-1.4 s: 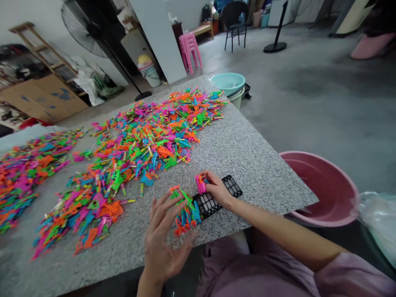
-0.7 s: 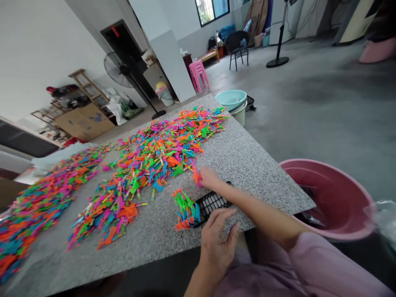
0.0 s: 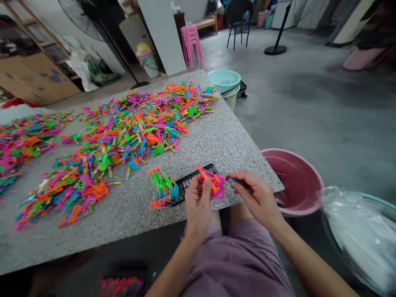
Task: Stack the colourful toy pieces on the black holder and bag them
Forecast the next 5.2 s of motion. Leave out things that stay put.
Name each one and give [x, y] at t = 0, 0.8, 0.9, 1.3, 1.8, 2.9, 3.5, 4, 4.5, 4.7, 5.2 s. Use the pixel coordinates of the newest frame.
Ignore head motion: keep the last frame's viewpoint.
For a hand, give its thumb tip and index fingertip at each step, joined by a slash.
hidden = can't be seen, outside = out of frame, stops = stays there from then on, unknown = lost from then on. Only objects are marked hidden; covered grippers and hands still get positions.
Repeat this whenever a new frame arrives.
pink and orange toy guns: [212, 183] [221, 179] [220, 177] [189, 179] [167, 170] [158, 170] stops
blue and orange toy guns: hidden hidden hidden hidden hidden hidden [203, 126] [198, 177] [181, 188] [179, 189] [171, 190]
green toy guns: hidden hidden hidden hidden hidden [158, 150] [190, 152] stops
left hand: [210, 179]/[211, 179] [217, 178]/[216, 178] [216, 178]/[216, 179] [208, 185]/[201, 170] [171, 198]/[177, 186] [171, 196]/[171, 182] [171, 191]/[174, 180] [171, 196]/[178, 184] [169, 193]/[175, 179] [168, 195]/[174, 178] [169, 196]/[172, 176]
right hand: [234, 184]/[228, 178] [237, 185]/[233, 179] [235, 186]/[231, 181] [221, 184]/[219, 177] [181, 180]/[178, 178] [179, 150]/[179, 149] [214, 135]/[212, 134] [187, 196]/[189, 194] [185, 195]/[183, 194] [184, 200]/[182, 194] [182, 199]/[170, 188]

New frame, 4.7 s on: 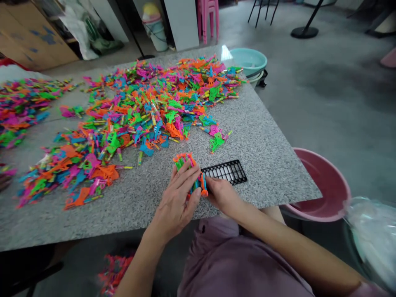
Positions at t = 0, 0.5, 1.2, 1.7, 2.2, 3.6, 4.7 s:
green toy guns: [217, 142] [217, 142] [217, 140] [216, 161] [196, 170] [189, 164] [189, 164]
pink toy guns: [214, 130] [214, 130] [214, 130] [214, 130] [214, 130] [212, 179] [192, 180]
left hand: [197, 192]/[204, 172] [197, 192]/[202, 169] [198, 192]/[204, 177] [198, 192]/[205, 178] [196, 189]/[203, 176] [201, 187]/[204, 180] [197, 183]/[200, 171]
right hand: [206, 195]/[203, 188] [207, 195]/[195, 183] [232, 136]/[227, 139] [207, 171]/[206, 167] [203, 162]/[192, 157] [210, 186]/[208, 185] [216, 143]/[210, 137]

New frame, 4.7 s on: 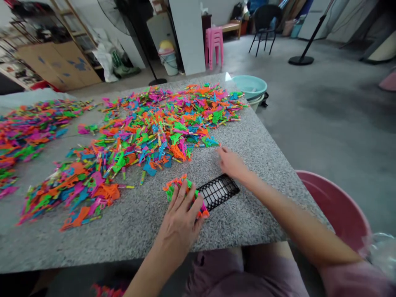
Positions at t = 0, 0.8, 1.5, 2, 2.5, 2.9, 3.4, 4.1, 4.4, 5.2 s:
blue and green toy guns: [209, 142] [208, 160] [197, 192] [192, 189] [192, 189] [192, 189] hidden hidden hidden hidden
orange and pink toy guns: hidden [202, 136] [202, 136] [201, 136] [200, 137] [216, 155] [233, 171] [197, 215] [203, 212] [194, 208]
green and pink toy guns: hidden hidden hidden hidden hidden [225, 153] [221, 157] [221, 157] [221, 157] [238, 160]
left hand: [199, 212]/[203, 199] [194, 218]/[200, 204] [195, 216]/[201, 197] [192, 212]/[199, 195] [192, 212]/[200, 194] [189, 213]/[199, 196] [195, 216]/[205, 202] [195, 218]/[201, 199] [201, 217]/[200, 195] [200, 216]/[201, 200]
right hand: [219, 167]/[213, 160] [211, 154]/[209, 157] [199, 198]/[193, 190] [204, 141]/[208, 134] [205, 142]/[207, 131] [229, 160]/[226, 155] [227, 184]/[225, 183] [205, 215]/[203, 211] [204, 214]/[201, 211] [241, 173]/[243, 177]

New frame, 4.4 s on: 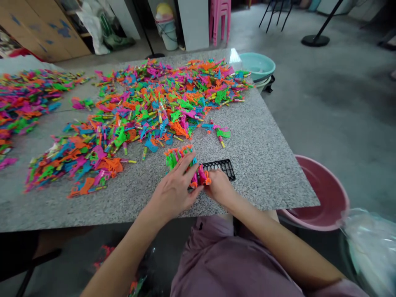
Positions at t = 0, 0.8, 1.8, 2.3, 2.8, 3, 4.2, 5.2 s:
orange and pink toy guns: [204, 177] [196, 172] [196, 172] hidden hidden hidden hidden hidden
green and pink toy guns: [222, 134] [239, 135] [194, 160] hidden hidden hidden hidden hidden
blue and pink toy guns: [208, 126] [208, 126] [212, 139] [229, 161] [235, 170] [241, 173] [273, 236] [259, 225]
left hand: [200, 185]/[201, 166] [200, 184]/[201, 171] [193, 183]/[200, 171] [239, 181]/[225, 149] [246, 187]/[238, 174] [245, 187]/[242, 173] [254, 247]/[271, 239] [257, 239]/[265, 228]
right hand: [203, 186]/[200, 183] [240, 151]/[242, 154] [214, 138]/[208, 139] [228, 196]/[222, 202] [237, 202]/[229, 206] [253, 187]/[248, 178] [268, 246]/[271, 254] [263, 225]/[269, 246]

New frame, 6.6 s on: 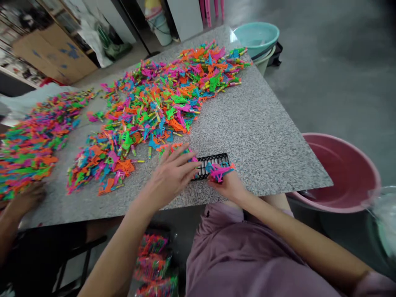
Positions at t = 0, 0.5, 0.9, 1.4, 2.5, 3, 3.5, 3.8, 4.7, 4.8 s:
blue and pink toy guns: [219, 171] [200, 169] [199, 166] hidden hidden hidden hidden hidden hidden hidden
magenta toy guns: hidden hidden hidden [180, 105] [192, 151] [187, 152] [187, 152] [187, 152] hidden hidden
blue and magenta toy guns: hidden hidden hidden hidden [204, 122] [204, 122] [227, 142] [236, 146] [205, 169] [200, 166]
left hand: [194, 174]/[201, 170] [191, 168]/[197, 157] [196, 171]/[201, 154] [197, 173]/[194, 165] [192, 171]/[195, 169] [193, 172]/[200, 166] [193, 171]/[200, 165] [194, 173]/[200, 166] [193, 173]/[200, 154] [193, 173]/[199, 153]
right hand: [210, 182]/[211, 181] [200, 177]/[201, 174] [200, 176]/[199, 170] [198, 118]/[194, 112] [199, 158]/[194, 154] [201, 143]/[200, 136] [227, 137]/[227, 137] [230, 137]/[230, 142] [205, 176]/[204, 172] [205, 176]/[204, 172]

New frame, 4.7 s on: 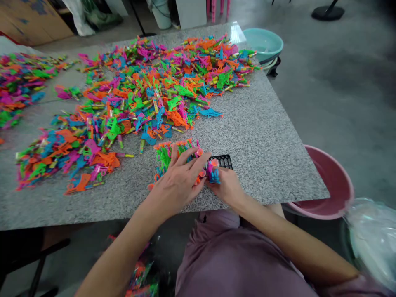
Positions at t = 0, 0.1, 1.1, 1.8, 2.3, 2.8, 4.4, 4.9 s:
blue and magenta toy guns: [213, 172] [208, 168] [201, 156] hidden hidden hidden hidden hidden
blue toy guns: [209, 112] [209, 112] [210, 110] [219, 130] [219, 144] [204, 152] [201, 146] [201, 146]
blue and green toy guns: hidden hidden hidden hidden hidden hidden [221, 119] [237, 126]
left hand: [202, 176]/[213, 155] [202, 175]/[212, 153] [202, 175]/[211, 162] [201, 173]/[211, 164] [201, 172]/[211, 163] [200, 173]/[210, 165] [201, 174]/[208, 169] [204, 174]/[209, 169]
right hand: [208, 178]/[207, 174] [207, 178]/[206, 174] [218, 118]/[213, 120] [218, 139]/[224, 136] [205, 153]/[207, 152] [202, 157]/[199, 155] [222, 109]/[217, 108] [232, 115]/[227, 118]

